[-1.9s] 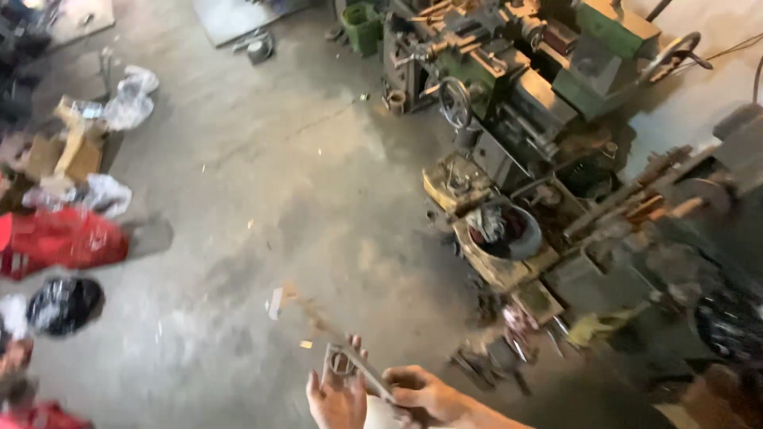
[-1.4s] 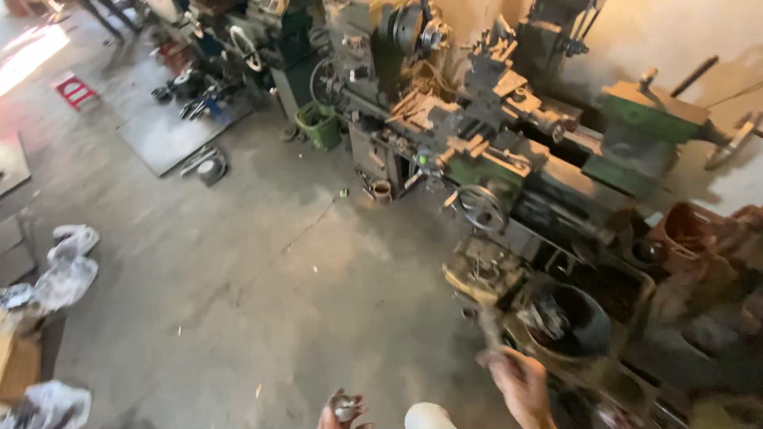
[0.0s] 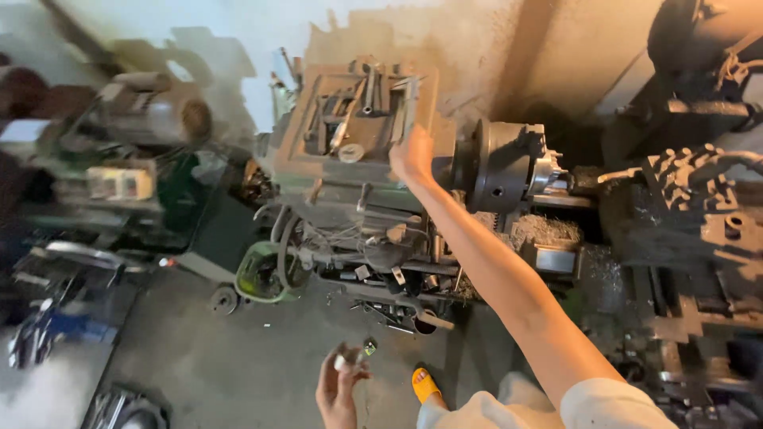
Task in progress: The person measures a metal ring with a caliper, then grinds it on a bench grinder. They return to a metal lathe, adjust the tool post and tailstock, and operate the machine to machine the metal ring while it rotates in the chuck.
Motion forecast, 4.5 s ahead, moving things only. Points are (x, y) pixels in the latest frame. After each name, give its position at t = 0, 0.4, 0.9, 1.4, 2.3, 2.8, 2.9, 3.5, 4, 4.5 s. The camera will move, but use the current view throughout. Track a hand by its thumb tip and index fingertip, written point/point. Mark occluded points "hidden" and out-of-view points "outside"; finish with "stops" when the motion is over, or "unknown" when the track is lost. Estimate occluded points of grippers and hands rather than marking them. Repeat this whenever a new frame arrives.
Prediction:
steel vernier caliper: (409, 122) (386, 137) stops
shiny metal ring: (349, 361) (401, 318) (553, 261) (565, 232) (551, 178) (554, 178) (553, 178) (583, 240) (533, 329) (426, 428)
left hand: (348, 368)/(346, 348) (405, 325)/(391, 302) (565, 265)/(546, 243) (566, 208)/(571, 190) (488, 156)/(498, 130) (490, 148)/(494, 133) (491, 146)/(494, 133) (534, 194)/(533, 178) (553, 338)/(524, 306) outside/(411, 417)
right hand: (402, 139)/(409, 130) (411, 185)/(422, 174) (571, 272)/(547, 263) (570, 239)/(565, 226) (549, 186)/(552, 172) (552, 185)/(553, 173) (553, 183)/(552, 174) (602, 245)/(574, 232) (552, 313)/(518, 309) (378, 174)/(374, 180)

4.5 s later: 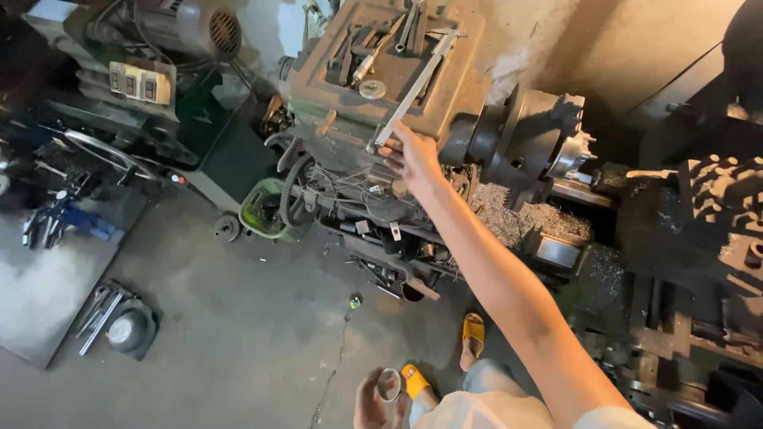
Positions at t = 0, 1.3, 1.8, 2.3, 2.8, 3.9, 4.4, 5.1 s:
steel vernier caliper: (416, 87) (627, 283) (592, 296) (602, 301) (590, 307) (573, 242) (441, 67) (446, 87)
shiny metal ring: (387, 385) (488, 321) (498, 332) (485, 343) (481, 348) (462, 337) (387, 339) (273, 342)
left hand: (403, 394)/(376, 372) (496, 344)/(492, 298) (504, 355)/(499, 315) (487, 366)/(483, 328) (486, 371)/(479, 332) (472, 357)/(463, 318) unknown
right hand: (396, 124)/(391, 129) (613, 291)/(625, 263) (569, 323)/(553, 274) (563, 326)/(551, 282) (554, 334)/(542, 287) (554, 252)/(559, 215) (445, 54)/(445, 42) (433, 67)/(435, 63)

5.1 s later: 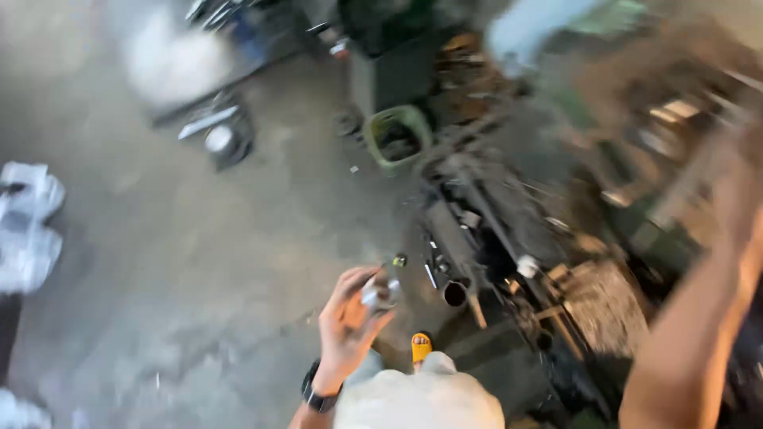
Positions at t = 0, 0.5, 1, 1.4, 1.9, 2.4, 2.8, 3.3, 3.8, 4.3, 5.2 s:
shiny metal ring: (380, 293) (126, 197) outside outside outside outside outside outside outside outside outside
left hand: (390, 315)/(375, 273) (130, 215)/(87, 180) outside outside outside outside outside outside outside outside outside
right hand: (713, 155)/(713, 148) (130, 211)/(148, 187) outside outside unknown

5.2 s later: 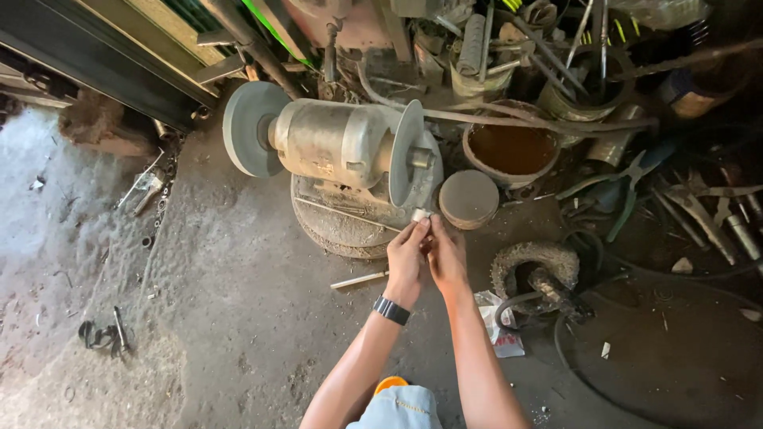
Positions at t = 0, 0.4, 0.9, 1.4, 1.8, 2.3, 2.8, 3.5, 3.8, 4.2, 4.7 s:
left hand: (424, 224)/(429, 220) (417, 220)/(426, 213) (408, 217)/(416, 214) stops
right hand: (438, 218)/(429, 220) (436, 214)/(429, 208) (429, 210)/(421, 209) (427, 210)/(420, 208) (425, 212)/(421, 209) (423, 210)/(424, 204) stops

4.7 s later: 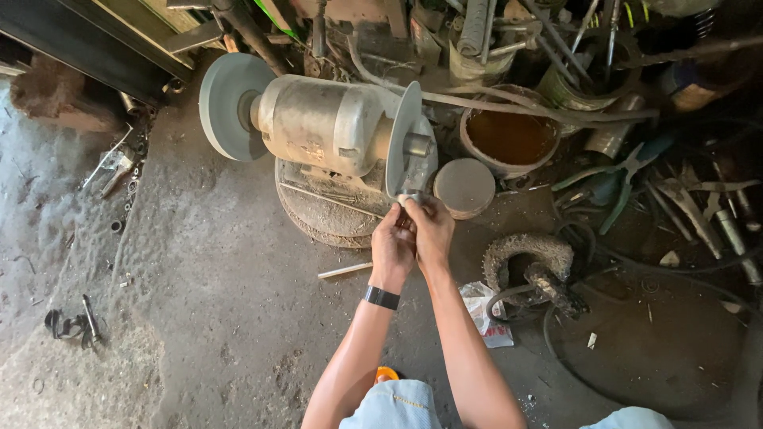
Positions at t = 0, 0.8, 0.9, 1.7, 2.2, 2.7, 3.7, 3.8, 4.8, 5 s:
shiny metal ring: (409, 199) (435, 181) (465, 205) hidden hidden hidden hidden hidden hidden hidden
left hand: (394, 207)/(404, 203) (308, 194)/(299, 203) (313, 229)/(306, 231) unknown
right hand: (410, 202)/(414, 195) (423, 188)/(444, 179) (447, 211)/(468, 201) unknown

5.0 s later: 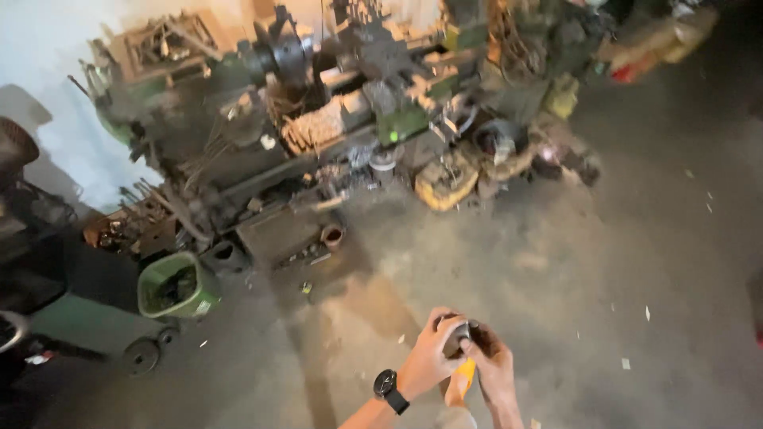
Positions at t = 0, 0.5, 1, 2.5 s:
shiny metal ring: (463, 340) (468, 138) (451, 28) hidden
left hand: (466, 353)/(464, 318) (447, 187)/(437, 168) (453, 93)/(445, 84) (270, 163)/(279, 167)
right hand: (468, 338)/(470, 320) (470, 144)/(468, 137) (446, 33)/(449, 22) (289, 46)/(280, 14)

